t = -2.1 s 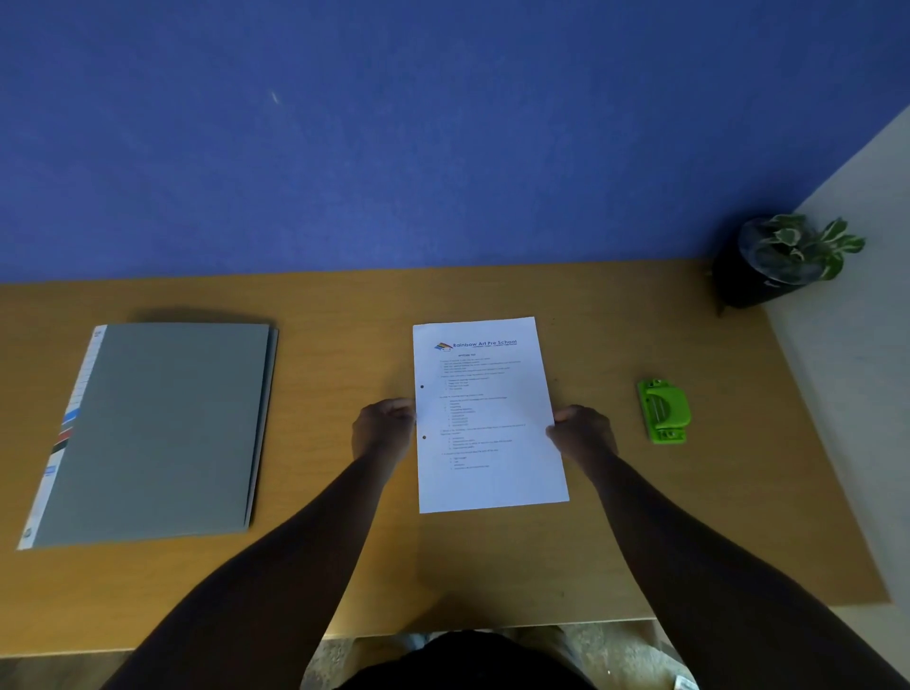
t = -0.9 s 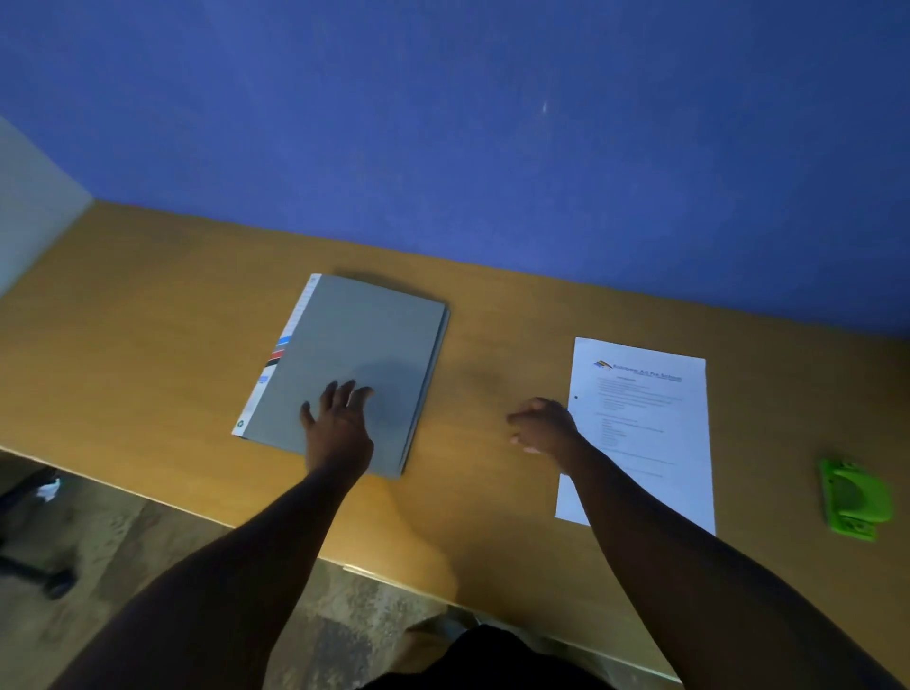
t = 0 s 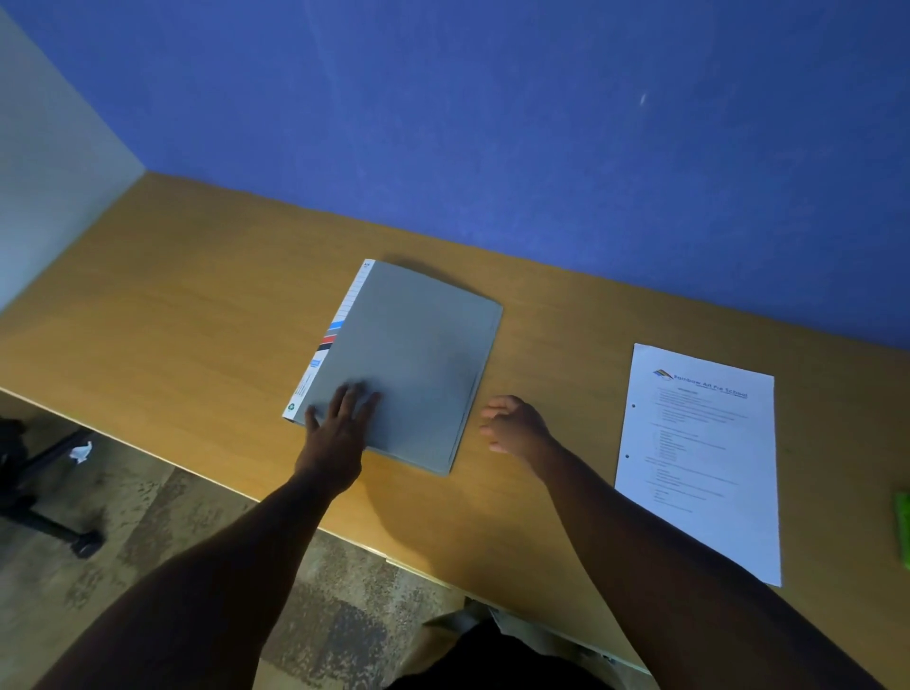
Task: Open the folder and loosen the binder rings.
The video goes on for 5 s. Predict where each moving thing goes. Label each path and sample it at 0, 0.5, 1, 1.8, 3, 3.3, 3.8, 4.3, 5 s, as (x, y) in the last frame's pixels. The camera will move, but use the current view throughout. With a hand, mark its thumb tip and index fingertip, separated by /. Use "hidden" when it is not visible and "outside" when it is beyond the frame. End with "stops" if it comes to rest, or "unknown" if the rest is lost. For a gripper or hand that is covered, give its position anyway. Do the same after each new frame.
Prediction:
grey ring binder: (401, 364) (395, 357) (351, 349) (330, 340) (340, 337) (344, 335) (353, 341) (358, 344) (350, 342)
left hand: (357, 440)/(374, 391) (342, 436)/(338, 389) (246, 385)/(245, 386) (246, 381)/(228, 381) (334, 355)/(320, 344) (360, 346)/(343, 335) (359, 342)/(346, 327) (358, 338)/(347, 337) (354, 336)/(349, 349)
right hand: (492, 423)/(486, 406) (473, 424)/(468, 398) (458, 428)/(456, 413) (442, 413)/(444, 395) (440, 407)/(441, 374) (442, 407)/(440, 364) (440, 408)/(442, 362) (438, 409)/(441, 362) (440, 402)/(442, 359)

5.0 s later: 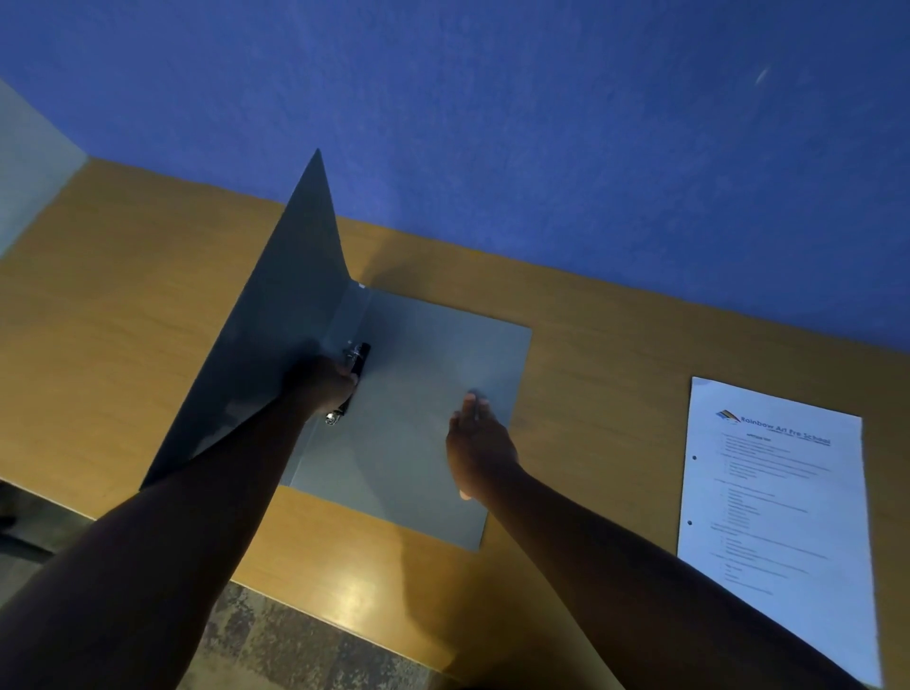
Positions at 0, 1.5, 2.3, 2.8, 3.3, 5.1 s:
grey ring binder: (348, 384) (355, 387) (345, 386) (334, 378) (319, 370) (309, 367)
left hand: (353, 374)/(348, 387) (359, 381)/(343, 357) (364, 394)/(342, 380) (365, 382)/(342, 377) (350, 373)/(345, 379) unknown
right hand: (462, 457)/(461, 402) (466, 478)/(461, 403) (470, 476)/(463, 399) (456, 438)/(462, 408) (351, 377)/(358, 382) (331, 375)/(345, 376)

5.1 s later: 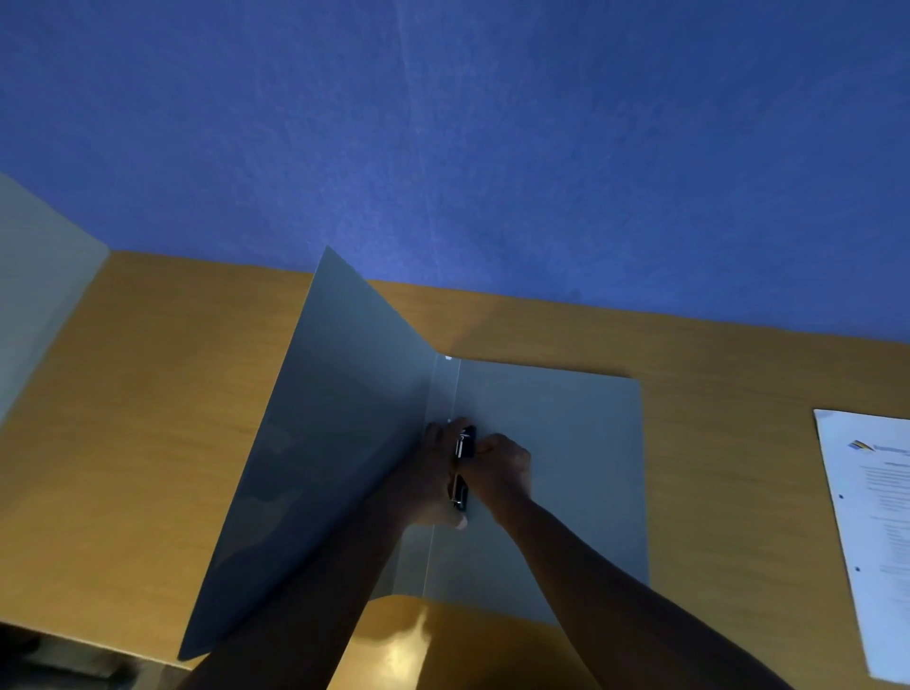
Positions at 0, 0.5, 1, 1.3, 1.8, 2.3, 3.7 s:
grey ring binder: (438, 467) (435, 469) (430, 465) (425, 465) (425, 467) (425, 466) (419, 460)
right hand: (452, 466)/(464, 464) (448, 449)/(450, 465) (474, 454)/(465, 435) (464, 462)/(451, 433) (467, 453)/(459, 439) (472, 441)/(468, 439) (558, 449)/(556, 419)

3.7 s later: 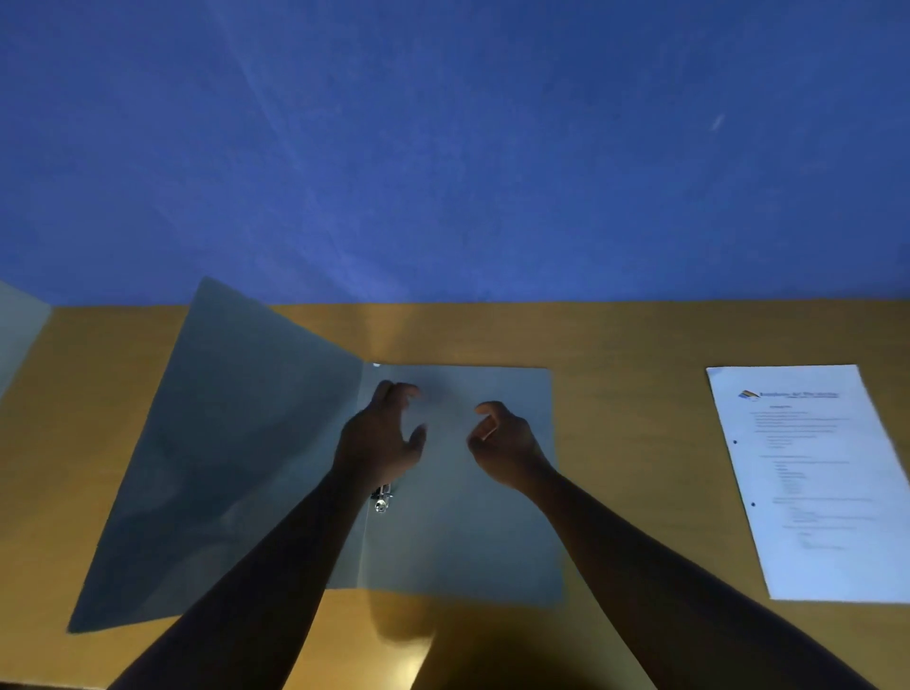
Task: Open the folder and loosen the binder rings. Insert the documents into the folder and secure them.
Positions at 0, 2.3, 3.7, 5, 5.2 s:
hole-punched printed documents: (816, 477) (762, 460) (645, 410) (471, 440) (466, 448)
left hand: (423, 430)/(417, 398) (797, 527)/(766, 517) (641, 463)/(654, 437) (395, 454)/(404, 458) (386, 455)/(396, 463)
right hand: (474, 433)/(474, 407) (836, 548)/(849, 509) (776, 466)/(781, 448) (529, 445)/(532, 425) (521, 452)/(522, 435)

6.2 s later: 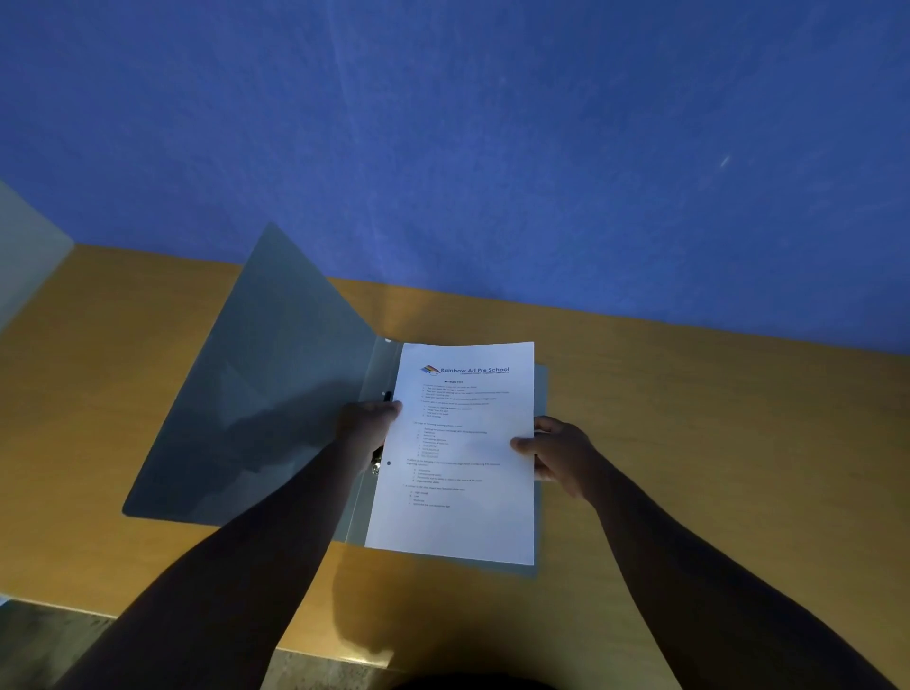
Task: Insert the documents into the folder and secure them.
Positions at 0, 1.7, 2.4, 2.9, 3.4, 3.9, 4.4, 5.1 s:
left hand: (400, 408)/(399, 418) (383, 453)/(376, 440) (377, 465)/(379, 446) (388, 462)/(381, 445) (393, 418)/(371, 400) (388, 423)/(367, 405) (376, 422)/(368, 414) (405, 395)/(377, 408)
right hand: (510, 444)/(515, 428) (508, 444)/(507, 431) (505, 453)/(502, 435) (501, 450)/(502, 431) (513, 447)/(517, 433) (475, 436)/(478, 422) (438, 446)/(442, 430) (426, 457)/(434, 433)

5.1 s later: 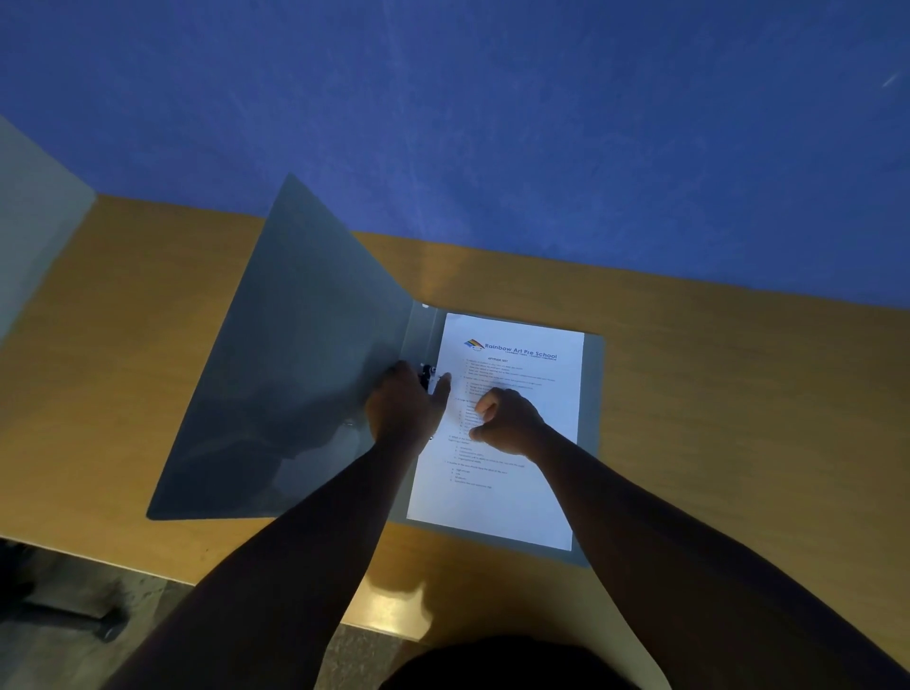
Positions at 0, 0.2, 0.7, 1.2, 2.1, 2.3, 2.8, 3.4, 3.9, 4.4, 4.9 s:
left hand: (449, 369)/(418, 380) (445, 369)/(418, 376) (436, 404)/(419, 372) (436, 402)/(416, 365) (451, 374)/(425, 355) (424, 372)/(429, 372) (426, 368)/(428, 371) (429, 370)/(434, 368) (420, 379)/(433, 372) stops
right hand: (470, 434)/(478, 407) (468, 436)/(477, 407) (468, 436)/(477, 407) (468, 435)/(477, 408) (467, 433)/(476, 409) (469, 425)/(481, 413) (427, 394)/(458, 351) (424, 399)/(445, 370) (426, 402)/(445, 374) (427, 401)/(445, 374) (428, 409)/(445, 380)

